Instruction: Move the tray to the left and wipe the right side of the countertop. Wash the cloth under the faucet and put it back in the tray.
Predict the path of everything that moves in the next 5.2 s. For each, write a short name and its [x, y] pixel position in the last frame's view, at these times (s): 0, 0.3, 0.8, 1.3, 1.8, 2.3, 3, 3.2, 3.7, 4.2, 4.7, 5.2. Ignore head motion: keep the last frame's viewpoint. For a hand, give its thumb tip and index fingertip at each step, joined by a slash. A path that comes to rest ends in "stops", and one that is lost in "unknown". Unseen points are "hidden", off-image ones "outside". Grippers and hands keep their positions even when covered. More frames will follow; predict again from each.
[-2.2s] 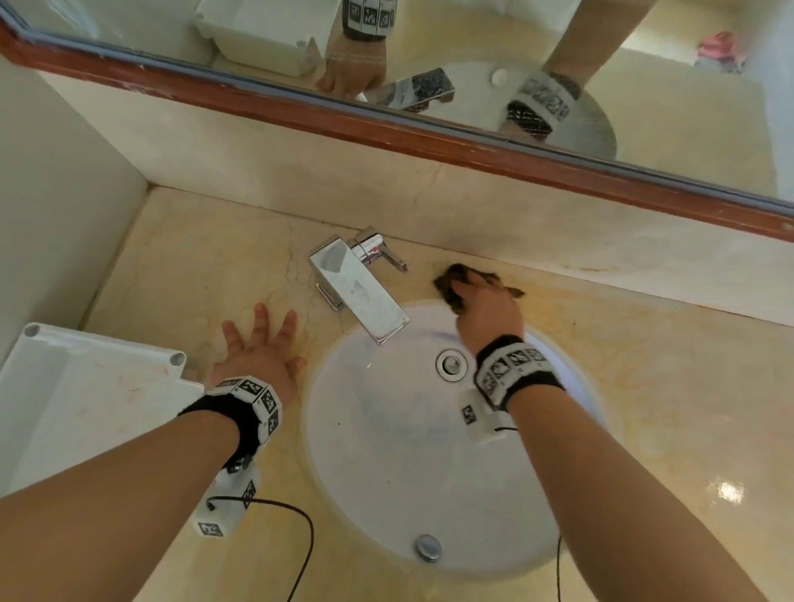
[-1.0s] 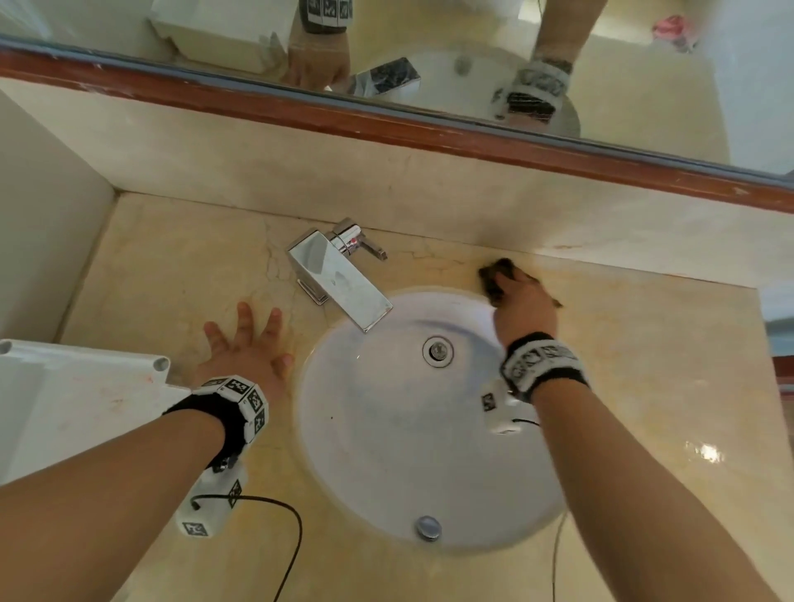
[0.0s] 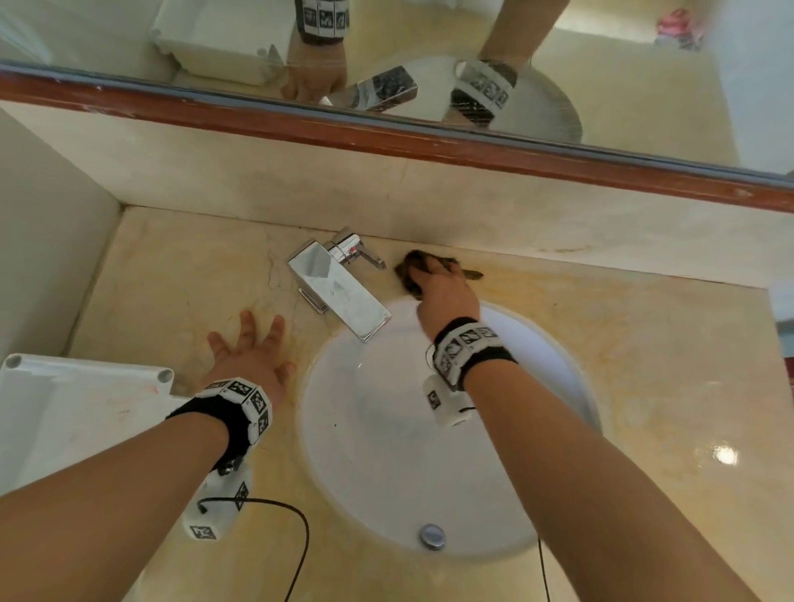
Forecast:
dark olive cloth: [419, 268] [578, 294] [392, 267] [533, 272] [408, 277] [312, 335] [308, 328] [299, 365] [375, 421] [438, 413] [380, 384] [384, 368]
left hand: [291, 364]/[277, 319] [292, 366]/[279, 319] [292, 363]/[281, 317] [290, 361]/[279, 316] [292, 363]/[278, 316] [272, 457]/[263, 404] [280, 509]/[244, 444] [279, 510]/[246, 443] [284, 499]/[244, 439] [419, 420]/[423, 400] [372, 384]/[372, 380] [373, 382]/[368, 356]
right hand: [432, 301]/[405, 270] [587, 327]/[568, 290] [387, 300]/[372, 279] [547, 301]/[525, 269] [419, 301]/[398, 274] [335, 361]/[304, 337] [330, 355]/[304, 332] [320, 388]/[294, 368] [396, 426]/[377, 404] [468, 424]/[450, 403] [434, 316]/[444, 313] [376, 265]/[375, 273]

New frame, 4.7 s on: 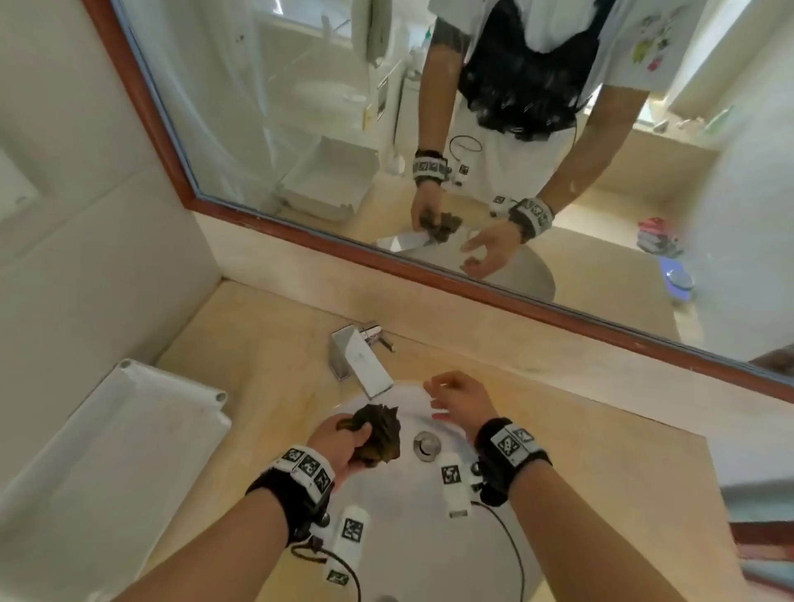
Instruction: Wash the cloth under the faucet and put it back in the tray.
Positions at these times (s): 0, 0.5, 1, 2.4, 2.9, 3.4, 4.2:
dark olive cloth: [376, 433] [380, 427] [388, 424] [369, 442] [380, 433] [375, 418] [372, 449]
left hand: [370, 431]/[371, 428] [370, 435]/[370, 416] [387, 416]/[377, 414] [364, 408]/[373, 426] [370, 436]/[372, 414] [367, 411]/[366, 397] [357, 402]/[372, 420]
right hand: [424, 388]/[433, 389] [391, 347]/[388, 354] [402, 364]/[399, 361] [372, 414]/[373, 432] [397, 444]/[390, 415] [372, 433]/[374, 422] [373, 406]/[372, 410]

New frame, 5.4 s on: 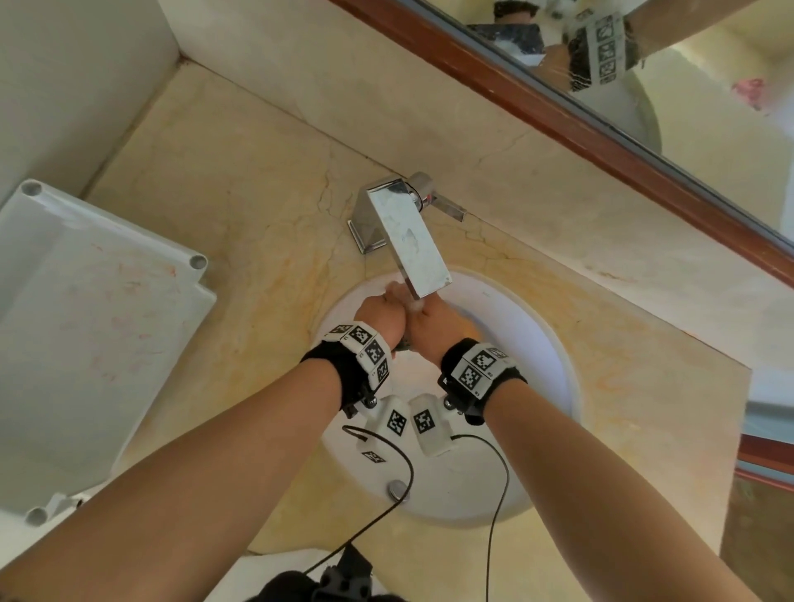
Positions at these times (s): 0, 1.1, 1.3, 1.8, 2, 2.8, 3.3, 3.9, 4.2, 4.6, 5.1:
dark olive cloth: [404, 343] [399, 327] [409, 327] [397, 341] [400, 334] [402, 328] [402, 351] [398, 314] [407, 335] [406, 347] [404, 336]
left hand: [390, 306]/[395, 320] [412, 292]/[421, 311] [386, 308]/[400, 314] [392, 285]/[408, 319] [390, 285]/[402, 322] [388, 280]/[412, 302] [396, 292]/[405, 317] [373, 291]/[378, 292] [406, 287]/[418, 298] [392, 295]/[403, 305] [392, 288]/[411, 304]
right hand: [400, 289]/[400, 296] [415, 326]/[422, 330] [438, 336]/[450, 323] [403, 297]/[398, 310] [393, 285]/[394, 309] [413, 306]/[402, 287] [407, 294]/[408, 299] [413, 314]/[418, 301] [409, 308]/[410, 291] [409, 300]/[407, 306] [406, 338]/[401, 310]

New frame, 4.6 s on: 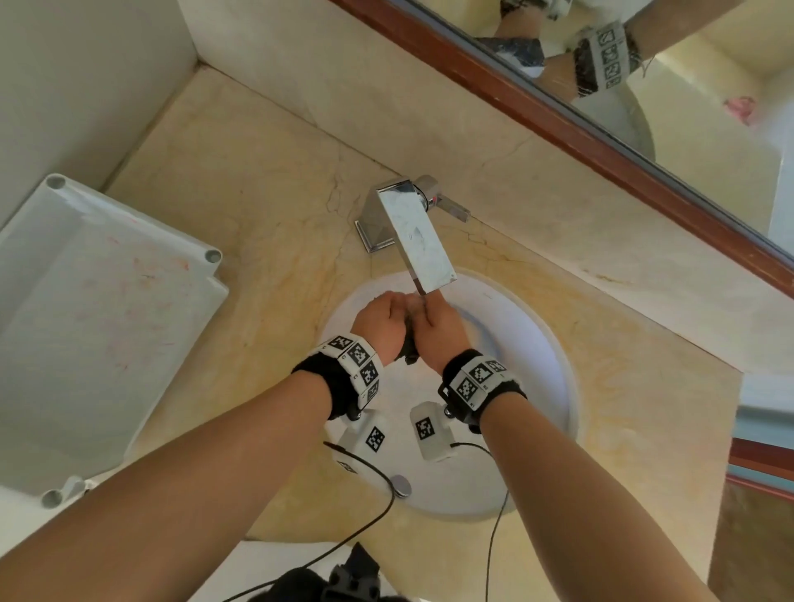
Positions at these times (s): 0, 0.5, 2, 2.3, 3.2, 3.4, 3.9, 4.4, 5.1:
dark olive cloth: [409, 344] [408, 332] [421, 328] [406, 343] [406, 317] [416, 320] [410, 357] [428, 313] [432, 336]
left hand: [397, 292]/[407, 303] [397, 286]/[415, 302] [417, 283]/[419, 280] [398, 281]/[409, 306] [384, 291]/[389, 284] [404, 283]/[404, 276] [398, 290]/[409, 306] [426, 297]/[425, 289] [421, 310]/[431, 308]
right hand: [414, 298]/[411, 304] [411, 334]/[406, 306] [437, 319]/[430, 287] [408, 299]/[411, 308] [430, 307]/[418, 304] [444, 305]/[431, 302] [413, 292]/[407, 295] [464, 274]/[459, 262] [435, 369]/[452, 284]

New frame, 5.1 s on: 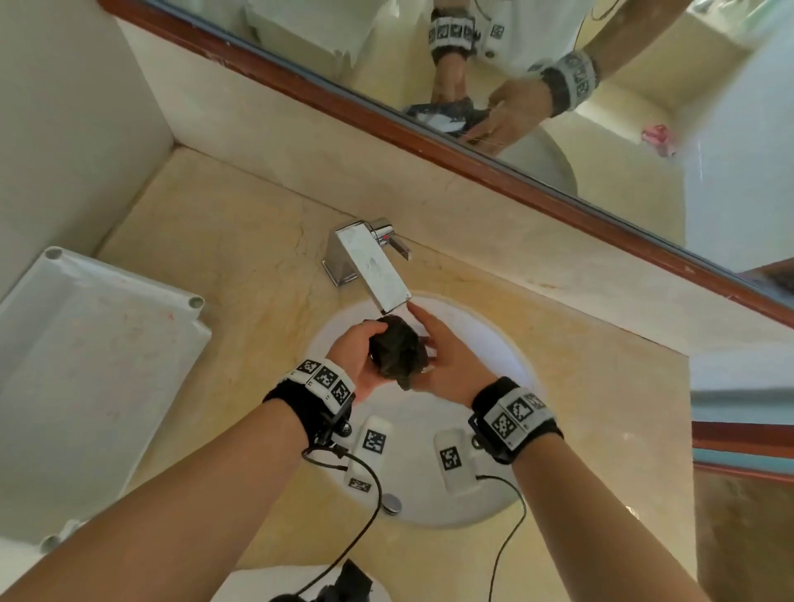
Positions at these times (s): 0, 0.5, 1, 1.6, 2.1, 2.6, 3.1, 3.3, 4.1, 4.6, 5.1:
dark olive cloth: [398, 350] [450, 385] [473, 413] [504, 401] [486, 414] [489, 421] [516, 424] [513, 417] [487, 403] [473, 396] [433, 396]
left hand: [386, 329]/[395, 327] [438, 377]/[442, 373] [513, 437]/[516, 431] [492, 418]/[487, 416] [466, 424]/[460, 415] [519, 438]/[505, 422] [508, 461]/[502, 455] [494, 414]/[493, 425] [469, 415]/[466, 416] [468, 395]/[450, 376] [415, 405]/[415, 390]
right hand: [403, 378]/[409, 302] [449, 398]/[454, 379] [497, 406]/[498, 382] [512, 410]/[520, 412] [493, 433]/[505, 438] [525, 408]/[523, 396] [530, 420]/[532, 416] [526, 418]/[539, 431] [488, 429]/[487, 429] [502, 410]/[490, 383] [481, 397]/[471, 394]

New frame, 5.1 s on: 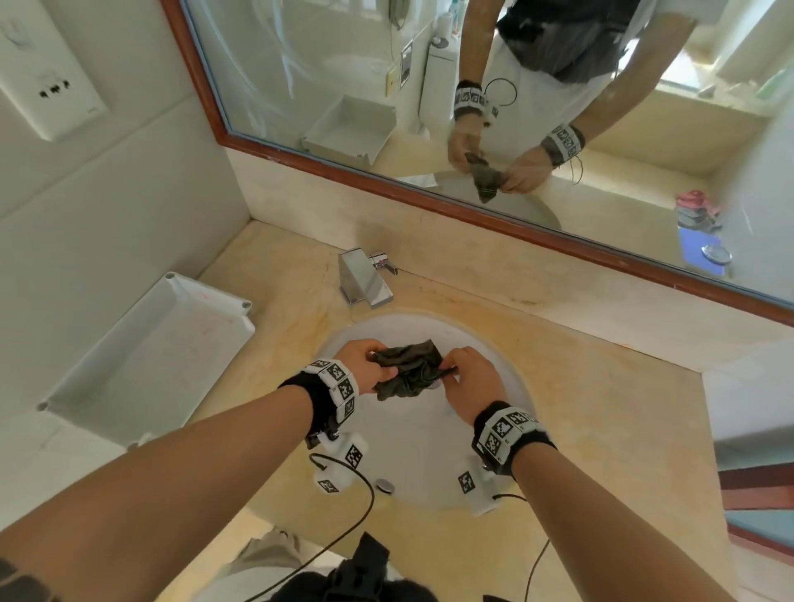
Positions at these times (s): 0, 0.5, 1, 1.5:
dark olive cloth: [408, 369] [247, 327] [131, 335] [160, 360]
left hand: [393, 373]/[393, 361] [240, 340]/[230, 316] [107, 359]/[118, 350] [142, 375]/[152, 360]
right hand: [450, 373]/[442, 370] [282, 323]/[256, 299] [163, 351]/[146, 335] [196, 375]/[179, 361]

